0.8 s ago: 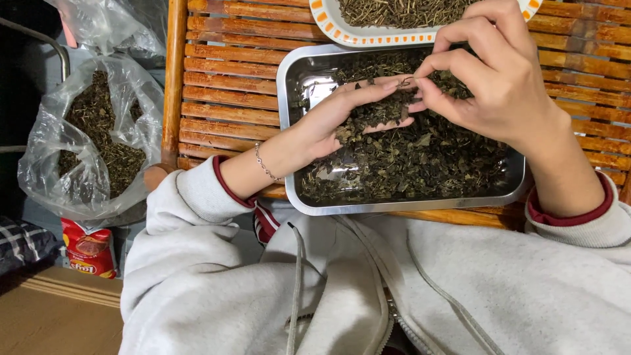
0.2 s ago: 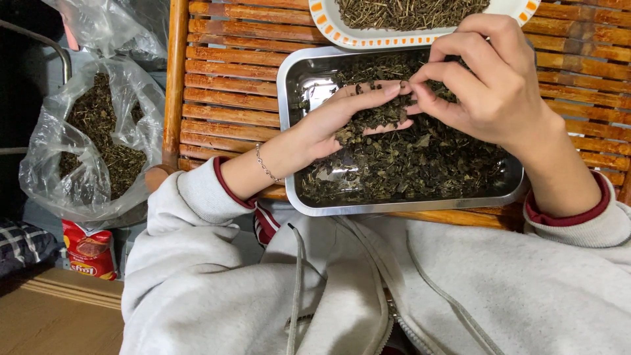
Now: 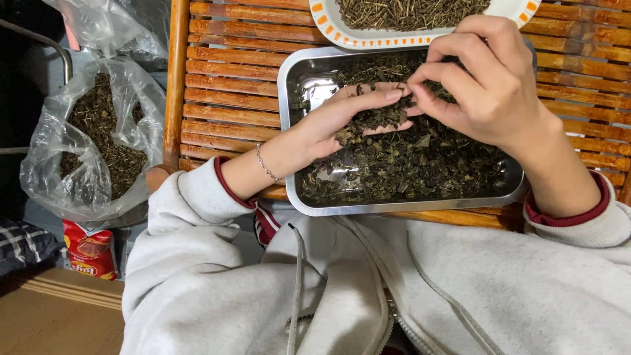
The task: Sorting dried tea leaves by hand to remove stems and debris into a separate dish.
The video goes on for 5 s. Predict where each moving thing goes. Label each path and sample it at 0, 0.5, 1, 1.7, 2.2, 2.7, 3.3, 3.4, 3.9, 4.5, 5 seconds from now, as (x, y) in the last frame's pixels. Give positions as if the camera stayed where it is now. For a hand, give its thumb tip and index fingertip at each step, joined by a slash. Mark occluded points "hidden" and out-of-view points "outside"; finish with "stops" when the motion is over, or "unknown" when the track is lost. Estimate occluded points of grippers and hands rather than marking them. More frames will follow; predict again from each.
tea stem with leaf bit: hidden hidden hidden hidden hidden (430, 81) (419, 85) (418, 84) (416, 79) (409, 87) (408, 94)
left hand: (399, 95)/(416, 89) (400, 100)/(416, 97) (388, 80)/(422, 88) (385, 79)/(422, 76) (384, 79)/(419, 79) (391, 82)/(423, 70) (401, 89)/(429, 80) (401, 89)/(428, 81) (404, 90)/(431, 89) (400, 98)/(415, 92) (401, 99)/(415, 94)
right hand: (411, 68)/(426, 71) (434, 44)/(442, 46) (454, 27)/(448, 28) (423, 93)/(428, 77) (404, 108)/(406, 97) (437, 88)/(438, 78) (426, 79)/(433, 70) (425, 79)/(430, 71) (424, 80)/(422, 71) (407, 93)/(412, 76) (410, 86)/(413, 79)

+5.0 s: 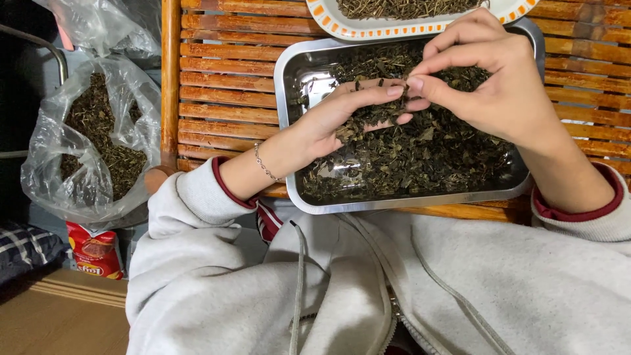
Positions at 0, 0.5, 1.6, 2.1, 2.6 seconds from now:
left hand: (399, 92)/(414, 86) (402, 97)/(383, 93) (375, 59)/(422, 59) (377, 60)/(399, 86) (380, 61)/(404, 89)
right hand: (409, 79)/(411, 71) (409, 100)/(418, 90) (435, 47)/(433, 50) (394, 92)/(394, 88) (393, 88)/(413, 84)

